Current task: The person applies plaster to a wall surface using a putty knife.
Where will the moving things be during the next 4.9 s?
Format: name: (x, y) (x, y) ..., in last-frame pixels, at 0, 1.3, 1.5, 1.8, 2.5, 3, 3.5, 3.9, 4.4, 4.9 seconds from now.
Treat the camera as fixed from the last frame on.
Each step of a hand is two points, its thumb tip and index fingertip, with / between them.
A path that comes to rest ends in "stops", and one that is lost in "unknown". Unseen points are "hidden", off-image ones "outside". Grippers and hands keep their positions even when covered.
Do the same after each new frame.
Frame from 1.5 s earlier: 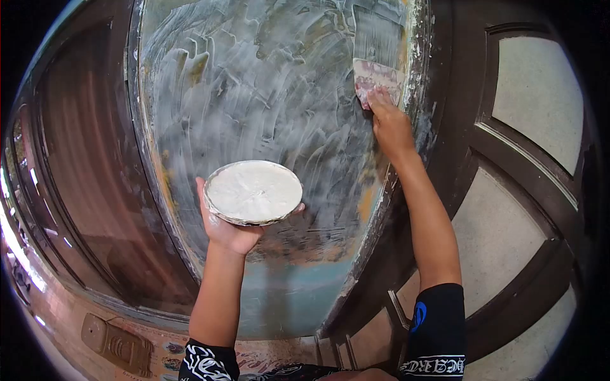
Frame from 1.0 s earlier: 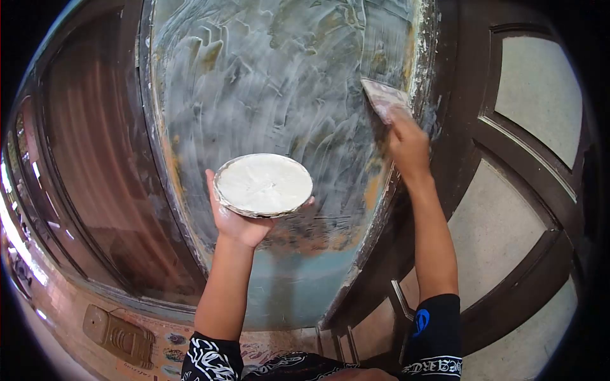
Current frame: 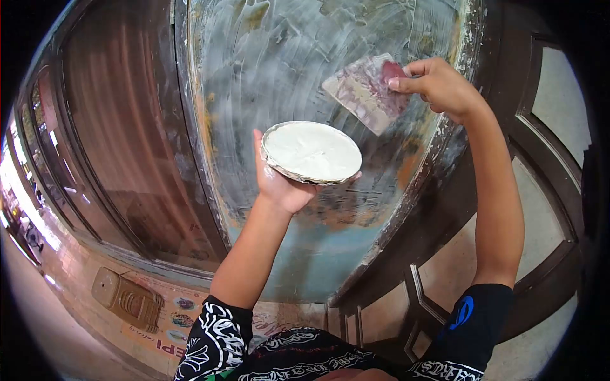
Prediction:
round container of white plaster: (311, 152) (283, 177) (294, 179) (325, 180) (359, 180) (377, 168) (381, 171) (371, 169) (357, 165) (350, 164)
plaster-stained red putty knife: (367, 92) (294, 147) (309, 140) (332, 141) (363, 152) (404, 86) (427, 70) (426, 60) (424, 88) (425, 70)
left hand: (254, 131)/(314, 123) (228, 144)/(286, 127) (242, 144)/(304, 131) (271, 144)/(332, 135) (308, 146)/(362, 137) (332, 140)/(385, 138) (339, 143)/(384, 142) unknown
right hand: (390, 80)/(399, 87) (307, 129)/(305, 131) (320, 125)/(317, 127) (343, 122)/(339, 122) (368, 132)/(364, 127) (418, 72)/(419, 72) (440, 64)/(443, 59) (441, 48)/(442, 43) (436, 78)/(437, 69) (439, 55)/(443, 49)

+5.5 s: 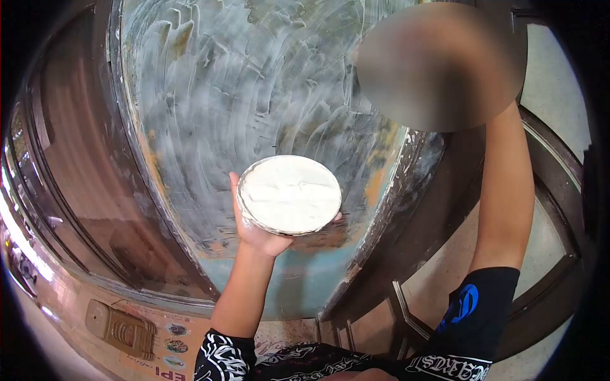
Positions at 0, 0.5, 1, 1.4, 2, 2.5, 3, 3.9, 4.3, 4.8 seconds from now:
round container of white plaster: (289, 195) (277, 196) (273, 195) (267, 196) (262, 195) (270, 190) (264, 186) (242, 197) (236, 202) (229, 198)
plaster-stained red putty knife: hidden hidden (375, 91) (394, 53) (418, 4) (417, 0) outside (376, 76) (372, 97) (350, 161)
left hand: (233, 174)/(290, 158) (218, 181)/(270, 158) (215, 180)/(267, 159) (210, 181)/(264, 160) (205, 179)/(261, 160) (211, 175)/(266, 154) (207, 170)/(261, 149) (185, 183)/(239, 161) (180, 189)/(230, 165) (172, 189)/(221, 164)
right hand: (409, 40)/(411, 32) (407, 62)/(411, 54) (399, 72)/(404, 65) (425, 17)/(433, 16) (437, 2)/(440, 1) outside outside (397, 65)/(403, 54) (389, 81)/(392, 73) (368, 146)/(369, 132)

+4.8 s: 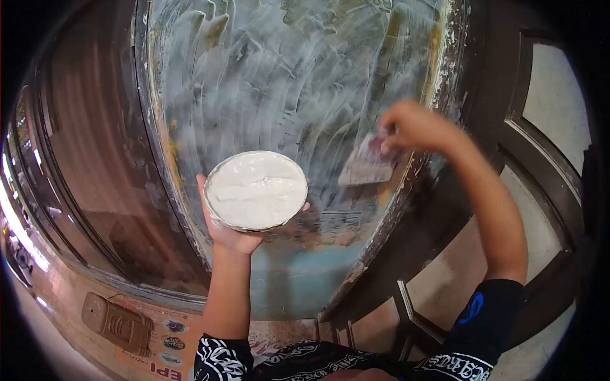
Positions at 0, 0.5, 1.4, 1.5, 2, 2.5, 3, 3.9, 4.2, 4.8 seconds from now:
round container of white plaster: (255, 190) (253, 194) (238, 196) (238, 197) (228, 206) (237, 252) (219, 264) (284, 242) (290, 246) (275, 244)
plaster-stained red putty knife: (370, 161) (407, 53) (405, 67) (369, 147) (401, 87) (264, 232) (249, 245) (314, 191) (372, 201) (357, 213)
left hand: (198, 179)/(250, 157) (195, 182)/(247, 158) (182, 181)/(235, 162) (182, 182)/(234, 162) (172, 190)/(224, 171) (191, 224)/(246, 212) (171, 242)/(225, 224) (234, 222)/(290, 208) (241, 230)/(287, 216) (222, 241)/(270, 215)
right hand: (387, 148)/(388, 136) (427, 46)/(434, 42) (433, 68)/(442, 65) (397, 137)/(403, 128) (420, 80)/(430, 79) (275, 212)/(270, 214) (258, 227)/(257, 211) (340, 176)/(336, 175) (389, 195)/(390, 188) (372, 205)/(371, 202)

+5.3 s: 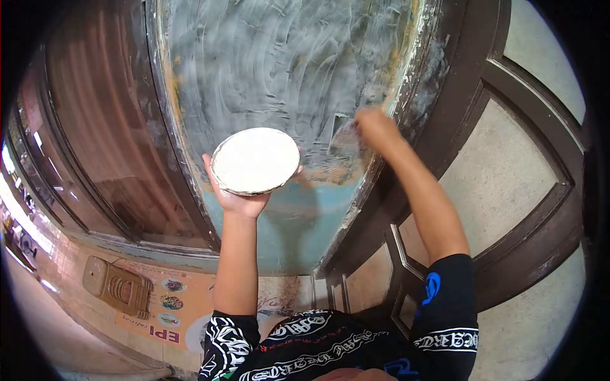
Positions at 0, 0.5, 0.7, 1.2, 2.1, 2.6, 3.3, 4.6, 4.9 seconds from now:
round container of white plaster: (255, 161) (249, 164) (242, 163) (240, 155) (219, 155) (221, 147) (227, 132) (231, 127) (237, 130)
plaster-stained red putty knife: (346, 140) (338, 140) (372, 86) (353, 116) (342, 144) (375, 83) (381, 66) (391, 24) (330, 162)
left hand: (202, 155)/(248, 131) (196, 159)/(243, 133) (191, 160)/(238, 134) (183, 155)/(233, 125) (163, 153)/(212, 124) (164, 143)/(212, 117) (173, 127)/(225, 103) (179, 122)/(227, 100) (183, 124)/(234, 102)
right hand: (362, 125)/(360, 124) (350, 131)/(351, 129) (385, 78)/(385, 73) (371, 104)/(369, 102) (364, 135)/(363, 133) (399, 79)/(397, 77) (400, 61)/(404, 56) (409, 17)/(419, 15) (345, 150)/(345, 148)

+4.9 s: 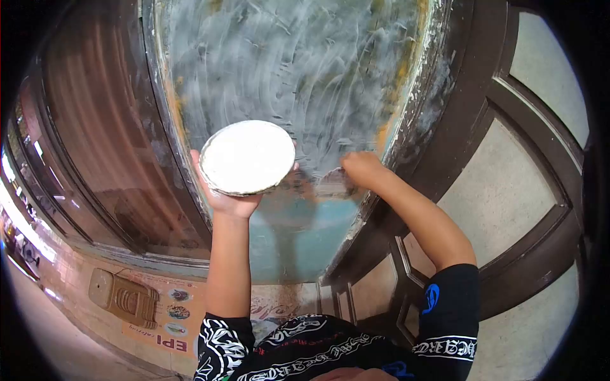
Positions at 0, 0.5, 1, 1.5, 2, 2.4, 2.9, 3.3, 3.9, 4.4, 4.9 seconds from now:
round container of white plaster: (247, 158) (243, 156) (247, 170) (237, 167) (245, 164) (249, 167) (231, 167) (259, 201) (269, 246) (271, 251) (258, 242)
plaster-stained red putty knife: (336, 180) (393, 60) (346, 153) (364, 126) (398, 58) (332, 196) (420, 27) (309, 173) (281, 203) (294, 215) (306, 214)
left hand: (192, 153)/(242, 128) (188, 152)/(238, 127) (193, 165)/(239, 141) (183, 163)/(233, 135) (189, 159)/(238, 133) (193, 161)/(243, 138) (176, 164)/(223, 136) (208, 188)/(254, 166) (229, 226)/(269, 214) (233, 233)/(273, 221) (217, 231)/(256, 212)
right hand: (351, 168)/(350, 166) (414, 54)/(415, 48) (365, 134)/(365, 131) (384, 114)/(382, 110) (423, 51)/(425, 49) (347, 185)/(347, 184) (441, 18)/(445, 18) (329, 153)/(317, 147) (293, 189)/(287, 194) (310, 206)/(303, 208) (321, 207)/(316, 196)

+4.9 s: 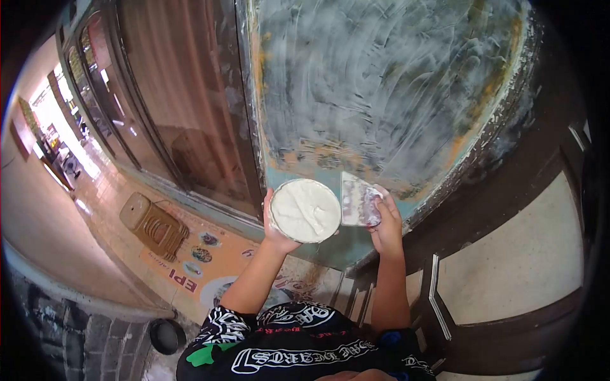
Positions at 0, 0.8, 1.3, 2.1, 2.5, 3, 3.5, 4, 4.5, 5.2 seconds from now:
round container of white plaster: (305, 211) (325, 218) (331, 217) (330, 199) (330, 189) (332, 190) (343, 181) (383, 161) (386, 163) (370, 161)
plaster-stained red putty knife: (360, 200) (347, 210) (354, 211) (350, 181) (356, 181) (357, 182) (376, 157) (432, 101) (487, 70) (485, 66)
left hand: (269, 188)/(313, 181) (295, 197)/(333, 192) (301, 195)/(338, 190) unknown
right hand: (377, 198)/(375, 185) (363, 194)/(358, 186) (364, 195)/(359, 188) (366, 167)/(360, 159) (371, 166)/(364, 157) (370, 165)/(362, 159) (393, 141)/(387, 144) (454, 98)/(455, 102) (504, 65)/(500, 53) (496, 54)/(494, 46)

